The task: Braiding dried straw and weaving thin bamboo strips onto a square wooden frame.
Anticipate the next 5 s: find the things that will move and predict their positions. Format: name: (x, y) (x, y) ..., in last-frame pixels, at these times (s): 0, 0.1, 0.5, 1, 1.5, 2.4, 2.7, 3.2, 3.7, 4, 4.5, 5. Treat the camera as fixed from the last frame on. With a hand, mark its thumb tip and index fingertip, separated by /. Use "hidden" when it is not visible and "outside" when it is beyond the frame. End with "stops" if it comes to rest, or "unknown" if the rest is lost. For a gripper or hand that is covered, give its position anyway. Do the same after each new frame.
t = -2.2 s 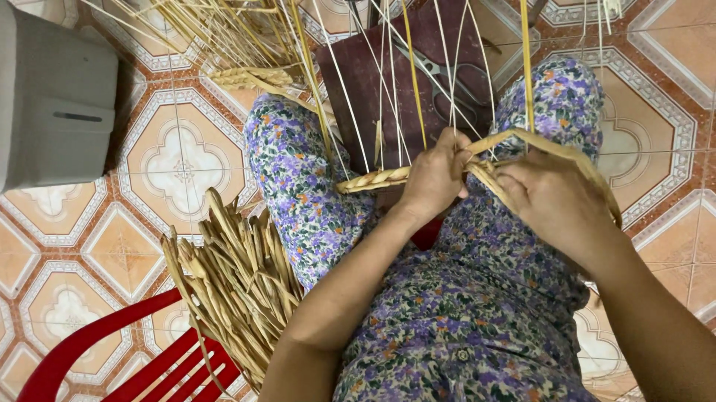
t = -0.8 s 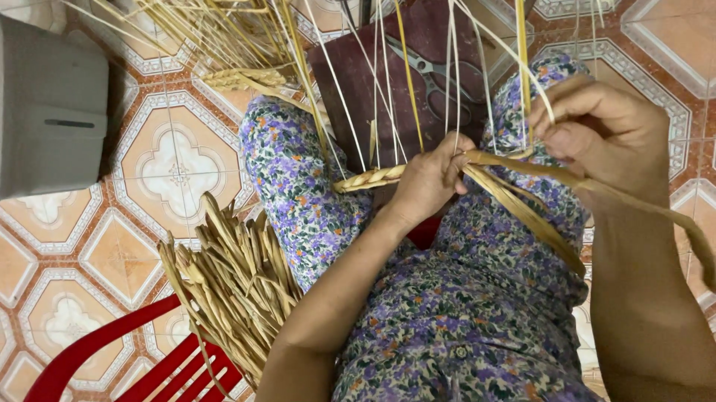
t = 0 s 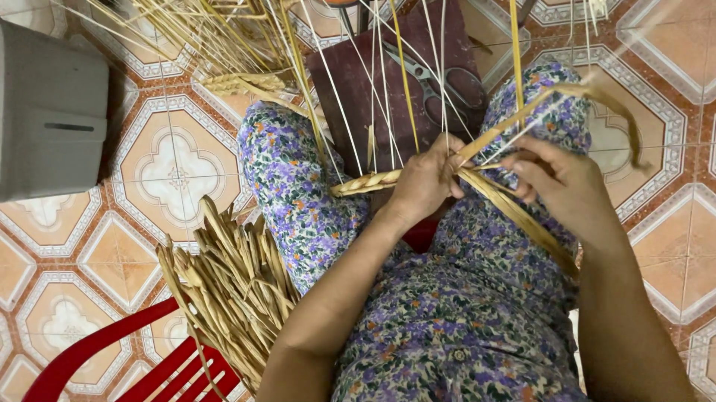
dried straw strand: (548, 95) (543, 92) (578, 103) (601, 134) (554, 159) (505, 162) (524, 157) (500, 167) (500, 162) (532, 184) (536, 199) (522, 192)
thick dried straw strand: (522, 220) (518, 218) (507, 198) (529, 216) (526, 213) (527, 215) (491, 183) (510, 140) (530, 96) (513, 76) (572, 91) (581, 96)
thin white bamboo strip: (543, 115) (549, 83) (527, 142) (517, 96) (512, 65) (517, 55) (487, 59) (393, 86) (382, 123) (392, 132) (410, 127) (618, 137)
left hand: (466, 161)/(465, 156) (463, 157)/(463, 156) (468, 151)/(465, 157) (487, 157)/(488, 157) (447, 144)/(438, 142) (479, 151)/(481, 152) (477, 148)/(478, 150) (485, 161)/(489, 150) (483, 151)/(472, 150) (486, 170)/(477, 160) (485, 179)/(478, 169) (497, 157)/(497, 151)
right hand: (517, 165)/(510, 142) (497, 158)/(494, 141) (511, 140)/(496, 142) (506, 166)/(518, 155) (507, 158)/(530, 127) (511, 165)/(524, 144) (490, 193)/(501, 183) (513, 165)/(505, 156) (515, 161)/(503, 158) (488, 159)/(494, 162) (488, 168)/(493, 170) (583, 138)/(581, 141)

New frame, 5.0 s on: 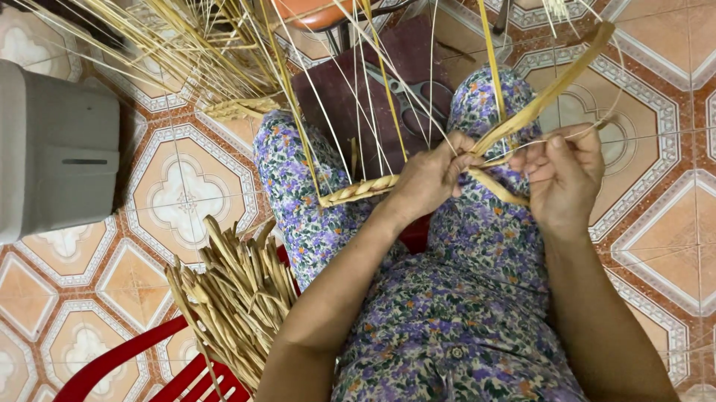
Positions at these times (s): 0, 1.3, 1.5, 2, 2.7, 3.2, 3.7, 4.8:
square wooden frame with woven strips: (387, 92) (381, 91) (381, 93) (384, 95) (366, 103) (372, 106) (370, 100) (371, 98)
dried straw strand: (501, 191) (487, 162) (490, 162) (496, 167) (485, 134) (473, 110) (476, 117) (507, 136)
thick dried straw strand: (545, 95) (498, 178) (504, 179) (516, 179) (478, 199) (498, 221) (503, 222) (504, 214)
thin white bamboo strip: (582, 131) (519, 70) (510, 70) (450, 66) (406, 76) (403, 84) (400, 82) (458, 78)
left hand: (474, 160)/(474, 154) (457, 146)/(454, 139) (481, 152)/(475, 150) (473, 153)/(473, 151) (448, 169)/(439, 168) (456, 179)/(446, 176) (451, 170)/(444, 168) (461, 166)/(463, 163)
right hand: (552, 134)/(550, 138) (496, 160)/(505, 157) (502, 166)/(506, 161) (506, 172)/(510, 170) (484, 159)/(490, 148) (476, 174)/(488, 180) (463, 149)/(464, 140) (494, 167)/(494, 145)

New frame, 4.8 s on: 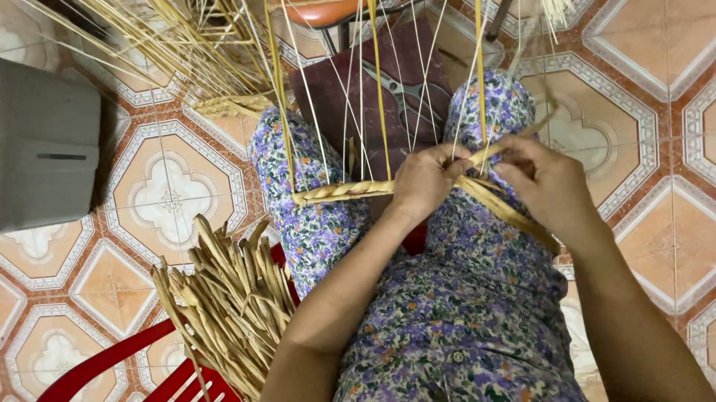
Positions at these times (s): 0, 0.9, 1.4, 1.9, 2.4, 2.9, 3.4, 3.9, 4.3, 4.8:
square wooden frame with woven strips: (379, 95) (389, 94) (385, 92) (387, 94) (389, 97) (384, 93) (376, 93) (368, 94) (364, 88) (370, 90)
dried straw strand: (515, 137) (502, 173) (499, 174) (495, 170) (504, 185) (513, 201) (494, 206) (489, 217) (493, 215) (498, 179)
thick dried straw strand: (509, 214) (521, 212) (520, 214) (492, 190) (597, 127) (537, 91) (493, 57) (456, 71) (553, 119) (601, 102)
thin white bamboo strip: (468, 78) (445, 74) (453, 71) (427, 72) (463, 67) (419, 62) (462, 61) (370, 69) hidden hidden
left hand: (468, 166)/(470, 163) (478, 160)/(482, 163) (488, 172)/(469, 169) (483, 160)/(483, 155) (502, 174)/(494, 169) (488, 149)/(476, 147) (464, 154)/(463, 160) (455, 194)/(462, 154) (444, 187)/(459, 169) (481, 196)/(472, 165)
right hand: (501, 168)/(502, 146) (512, 176)/(521, 177) (503, 177)/(497, 167) (494, 203)/(503, 188) (507, 160)/(513, 146) (510, 153)/(491, 148) (482, 150)/(477, 146) (491, 157)/(487, 152) (544, 153)/(543, 150) (516, 107)/(497, 113)

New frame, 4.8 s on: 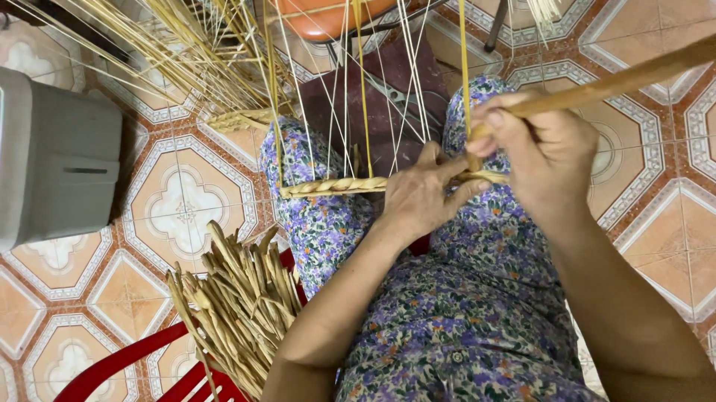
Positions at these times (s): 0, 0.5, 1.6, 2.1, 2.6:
square wooden frame with woven strips: (365, 95) (373, 94) (357, 101) (355, 103) (348, 107)
dried straw strand: (492, 176) (500, 195) (505, 119) (427, 104) (431, 83)
thick dried straw strand: (582, 95) (501, 70) (426, 83) (434, 85) (421, 85)
left hand: (476, 193)/(467, 164) (474, 164)/(475, 166) (448, 153)/(441, 147) (444, 139)/(446, 150) (443, 135)/(446, 138)
right hand: (500, 104)/(484, 110) (495, 170)/(497, 169) (469, 159)/(461, 138) (463, 184)/(465, 146) (466, 170)/(462, 146)

